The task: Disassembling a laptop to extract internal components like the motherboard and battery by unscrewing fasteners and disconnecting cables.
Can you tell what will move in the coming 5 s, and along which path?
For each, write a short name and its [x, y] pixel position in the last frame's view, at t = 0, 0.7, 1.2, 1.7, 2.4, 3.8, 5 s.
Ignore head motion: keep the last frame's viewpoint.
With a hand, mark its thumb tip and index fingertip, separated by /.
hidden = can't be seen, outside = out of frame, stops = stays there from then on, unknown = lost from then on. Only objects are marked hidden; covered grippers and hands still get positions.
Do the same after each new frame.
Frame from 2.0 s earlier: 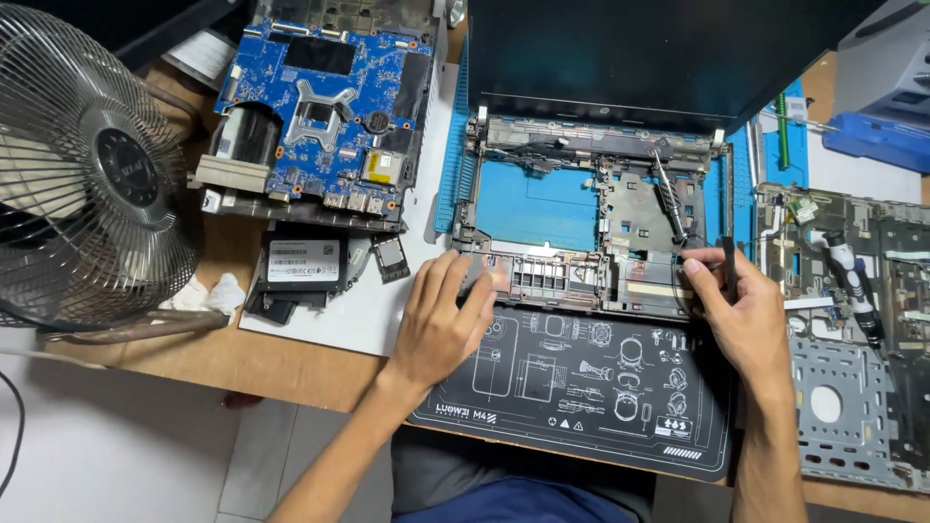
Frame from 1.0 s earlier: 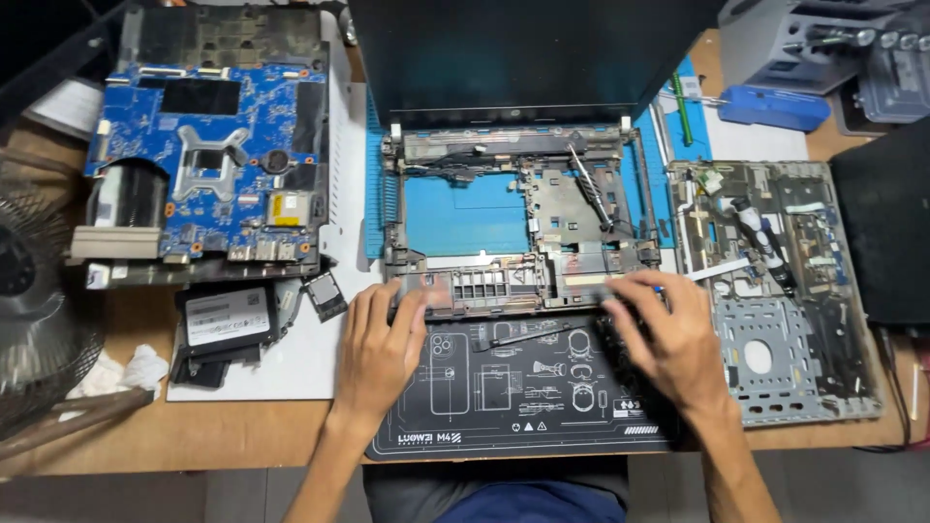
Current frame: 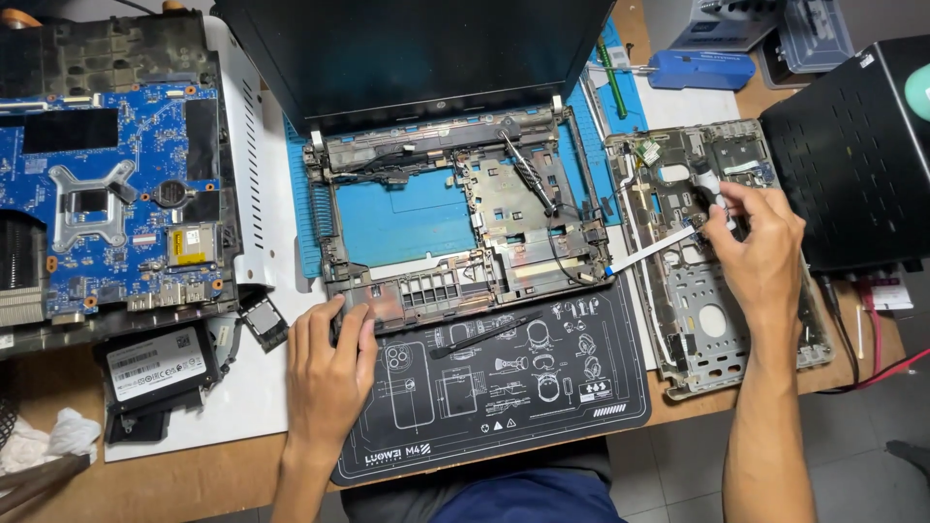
gray and black thick screwdriver: [715, 196] [756, 188] [705, 190] [675, 215] [771, 195] [654, 201] [715, 263]
thin black screwdriver with blue cap: [709, 224] [709, 224] [709, 224] [663, 247] [694, 231] [651, 237] [677, 241]
right hand: [718, 211]/[721, 186] [751, 197]/[745, 184] [714, 210]/[709, 185] [691, 231]/[684, 220] [762, 193]/[781, 190] [661, 227]/[667, 221] [728, 287]/[732, 265]

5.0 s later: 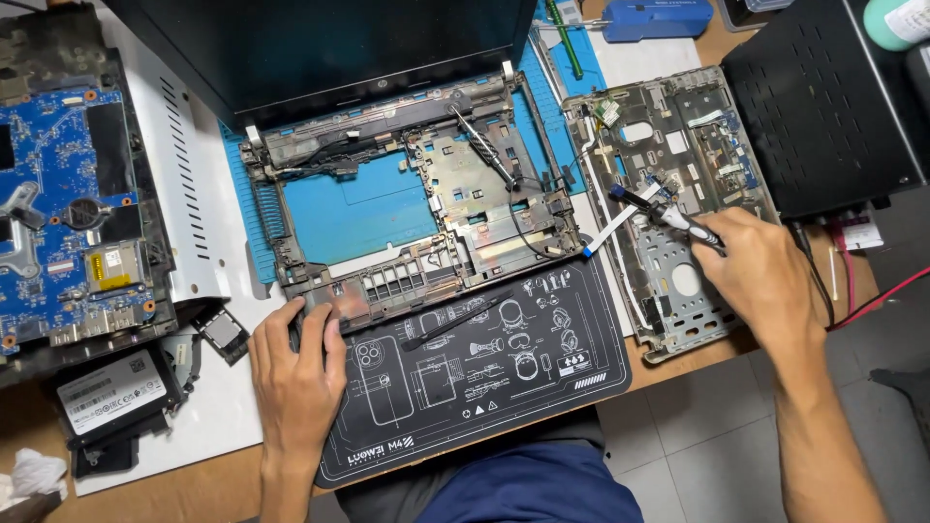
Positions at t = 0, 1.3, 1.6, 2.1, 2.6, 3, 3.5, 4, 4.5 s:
gray and black thick screwdriver: [683, 224] [675, 225] [702, 208] [488, 351] [458, 357] [434, 348] [265, 256] [242, 252] [236, 235]
thin black screwdriver with blue cap: [642, 205] [662, 193] [696, 171] [451, 336] [419, 349] stops
silver precision screwdriver: [488, 151] [488, 151] [488, 151] [488, 151] [488, 151] [488, 151] [488, 151] [488, 151] [538, 152]
right hand: [699, 247]/[701, 223] [674, 245]/[709, 225] [704, 226]/[730, 208] [502, 349]/[504, 324] [485, 347]/[473, 334] [446, 369]/[444, 331] [261, 248]/[256, 256] [239, 242]/[229, 249] [413, 158]/[402, 121]

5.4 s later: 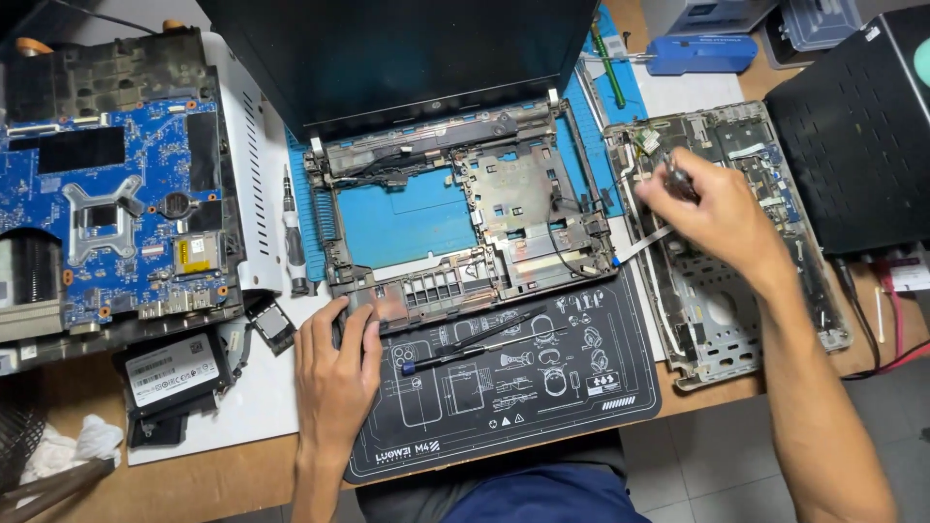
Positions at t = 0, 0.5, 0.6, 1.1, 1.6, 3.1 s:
silver precision screwdriver: [677, 180] [706, 231] [730, 214] [525, 224] [644, 27] [661, 121]
small USB board with white ribbon cable: [654, 237] [675, 231] [683, 233] [505, 231] [531, 233] [531, 233]
right hand: [646, 192]/[658, 203] [684, 246]/[674, 230] [699, 229]/[688, 217] [540, 244]/[539, 238] [578, 36]/[579, 62] [618, 147]/[656, 133]

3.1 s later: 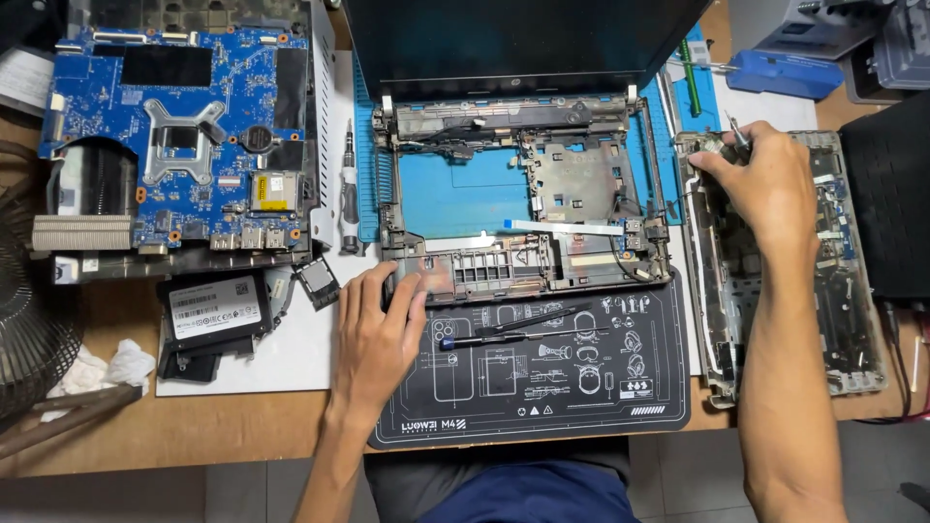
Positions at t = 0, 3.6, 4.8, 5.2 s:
open laptop chassis with screen: [523, 189] [784, 267] stops
small green circuit board: [706, 154] [834, 328] stops
left hand: [420, 297]/[414, 277] [654, 157]/[684, 155] [657, 156]/[688, 164] [637, 166]/[683, 161]
right hand: [691, 157]/[730, 149] outside unknown

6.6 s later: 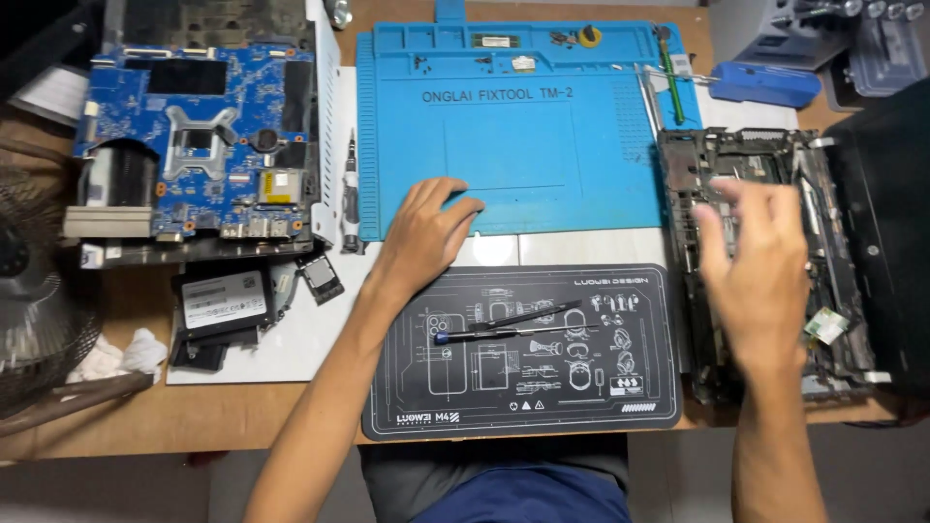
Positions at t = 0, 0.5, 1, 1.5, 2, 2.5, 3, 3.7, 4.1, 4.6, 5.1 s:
black tweezers: [523, 317] [501, 331] [507, 301] [444, 153] [387, 132] [414, 127] [410, 131] [419, 157] stops
thin black screwdriver with blue cap: [490, 334] [484, 342] [487, 311] [429, 142] [395, 115] [398, 119] [401, 128] stops
left hand: [471, 218]/[478, 206] [473, 216]/[474, 213] [466, 210]/[469, 208] [411, 175]/[420, 170] [406, 169]/[408, 165] [413, 168]/[413, 165] [423, 178]/[421, 179] [429, 225]/[432, 222] [273, 345]/[229, 340] [271, 335]/[161, 342] [246, 349]/[148, 353]
right hand: [695, 216]/[712, 193] [510, 343]/[505, 326] [531, 320]/[518, 312] [436, 163]/[440, 146] [391, 150]/[403, 117] [404, 140]/[413, 112] [401, 148]/[410, 118] [395, 160]/[416, 171] [293, 364]/[280, 321] [263, 337]/[231, 288] [241, 343]/[222, 283]

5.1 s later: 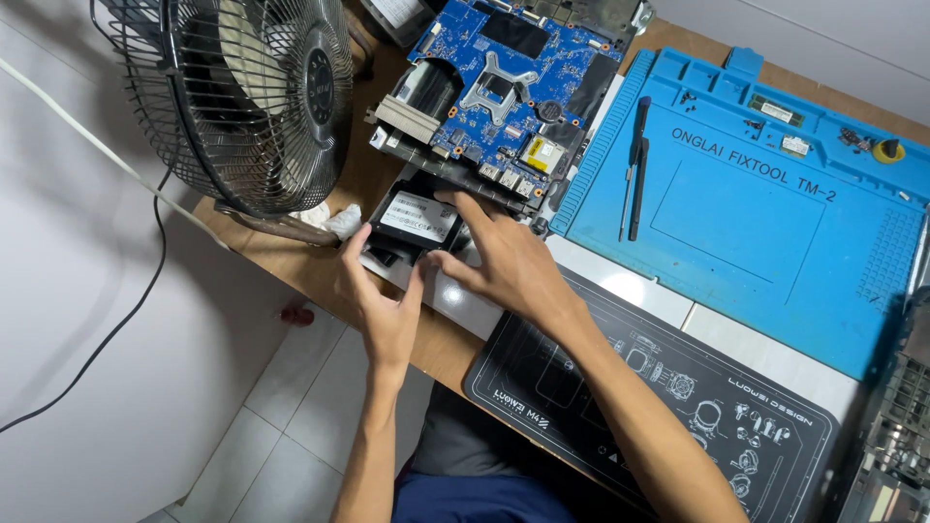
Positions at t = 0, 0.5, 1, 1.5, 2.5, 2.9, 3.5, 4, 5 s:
SSD with white and green labels: [417, 219] [423, 250] [875, 121] [845, 192] [752, 173] [728, 177] [721, 176] [708, 177] [710, 197]
black drive caddy: [392, 247] [406, 319] [670, 238] [730, 182] [725, 178] [709, 179] [710, 173] hidden hidden
left hand: [423, 264]/[365, 226] [385, 316]/[348, 263] [666, 188]/[696, 184] [739, 116]/[762, 133] [743, 128]/[762, 125] [727, 125]/[766, 123] [732, 122]/[763, 119] [742, 146]/[747, 116] [771, 172]/[755, 160]
right hand: [436, 259]/[445, 204] [497, 267]/[445, 212] [904, 190]/[814, 130] [858, 185]/[843, 180] [735, 169]/[817, 131] [725, 174]/[778, 139] [718, 178]/[763, 141] [755, 174]/[770, 147] [763, 172]/[737, 182]

